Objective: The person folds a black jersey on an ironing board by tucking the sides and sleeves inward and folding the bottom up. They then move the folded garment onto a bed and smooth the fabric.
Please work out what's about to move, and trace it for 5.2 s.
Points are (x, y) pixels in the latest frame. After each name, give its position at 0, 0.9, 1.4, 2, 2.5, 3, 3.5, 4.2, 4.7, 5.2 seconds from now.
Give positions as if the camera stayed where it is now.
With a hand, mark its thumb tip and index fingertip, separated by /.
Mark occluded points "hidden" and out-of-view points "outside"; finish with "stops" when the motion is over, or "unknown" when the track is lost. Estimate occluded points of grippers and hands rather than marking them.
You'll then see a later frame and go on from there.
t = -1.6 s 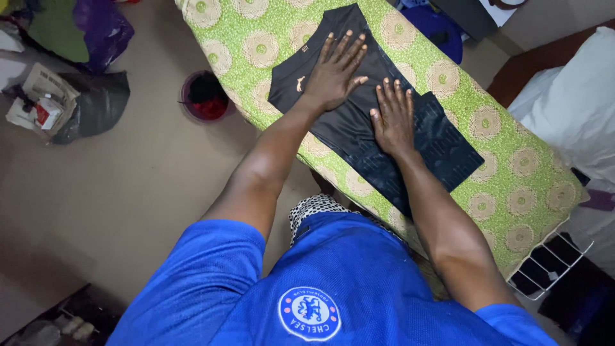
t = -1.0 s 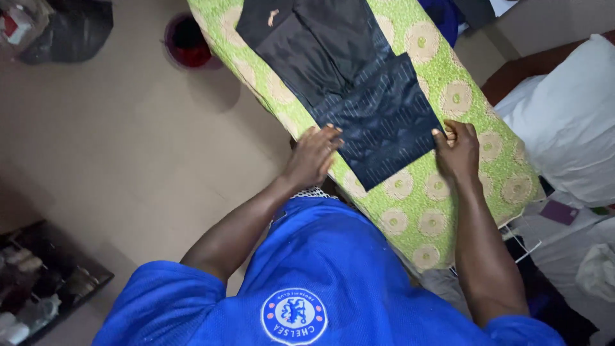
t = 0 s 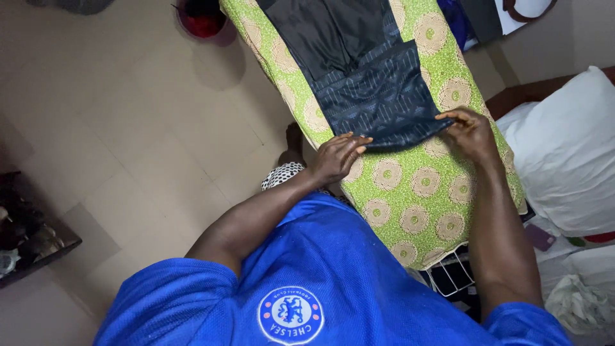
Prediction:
black patterned football jersey: (357, 69) (355, 1) (361, 15) (357, 30) (357, 30) (357, 30) (359, 24) (343, 32) (347, 38) (369, 70)
left hand: (364, 152)/(370, 140) outside outside outside (345, 0)/outside (322, 12)/outside outside (290, 9)/(279, 9) (292, 24)/(285, 22) (330, 61)/(329, 51)
right hand: (437, 130)/(438, 116) outside outside outside outside outside outside (337, 64)/(348, 44) (344, 72)/(361, 58) (316, 91)/(348, 56)

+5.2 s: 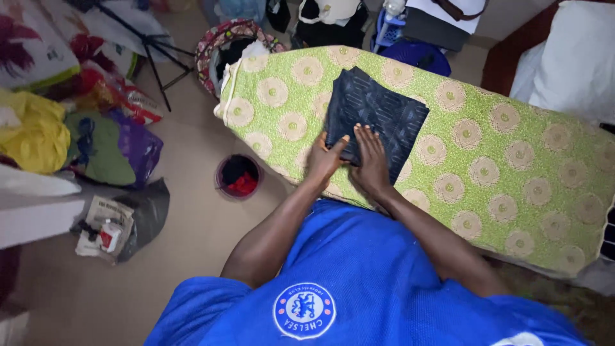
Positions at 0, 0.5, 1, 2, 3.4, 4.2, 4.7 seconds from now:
black patterned football jersey: (375, 123) (406, 125) (456, 173) (413, 178) (391, 175) stops
left hand: (347, 139)/(341, 133) (363, 135)/(363, 122) (422, 124)/(412, 105) (422, 141)/(418, 127) (394, 131)/(402, 123) (411, 118)/(390, 108) (400, 152)/(396, 125)
right hand: (351, 164)/(357, 127) (424, 139)/(424, 124) (513, 168)/(487, 158) (455, 195)/(444, 178) (443, 171)/(467, 158) (451, 163)/(471, 161) (447, 179)/(453, 170)

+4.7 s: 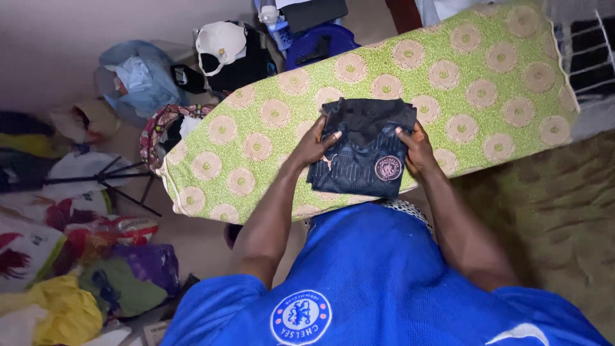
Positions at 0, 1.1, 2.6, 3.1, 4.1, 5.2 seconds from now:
black patterned football jersey: (363, 147) (593, 210) (502, 210) (508, 207) (518, 196) (524, 195)
left hand: (341, 135)/(327, 112) (499, 178)/(484, 165) (471, 188)/(466, 173) (455, 194)/(455, 179) (495, 176)/(500, 169) (511, 171)/(516, 173)
right hand: (396, 130)/(397, 118) (558, 237)/(568, 237) (497, 238)/(510, 251) (471, 233)/(475, 243) (503, 240)/(504, 248) (523, 233)/(533, 236)

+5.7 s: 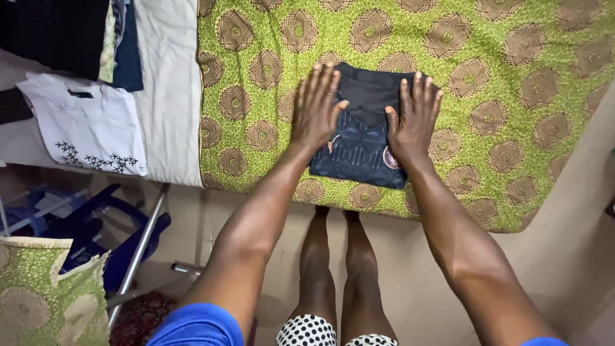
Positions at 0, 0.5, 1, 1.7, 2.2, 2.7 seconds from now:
black patterned football jersey: (365, 125) (365, 125) (399, 101) (409, 91) (401, 112) (401, 112)
left hand: (339, 98)/(330, 70) (333, 102)/(317, 75) (344, 139)/(329, 130) (350, 142)/(341, 127) (335, 149)/(332, 129) (365, 163)/(349, 131)
right hand: (390, 107)/(409, 79) (403, 116)/(420, 87) (424, 157)/(439, 147) (431, 154)/(441, 151) (433, 169)/(450, 146) (404, 163)/(431, 137)

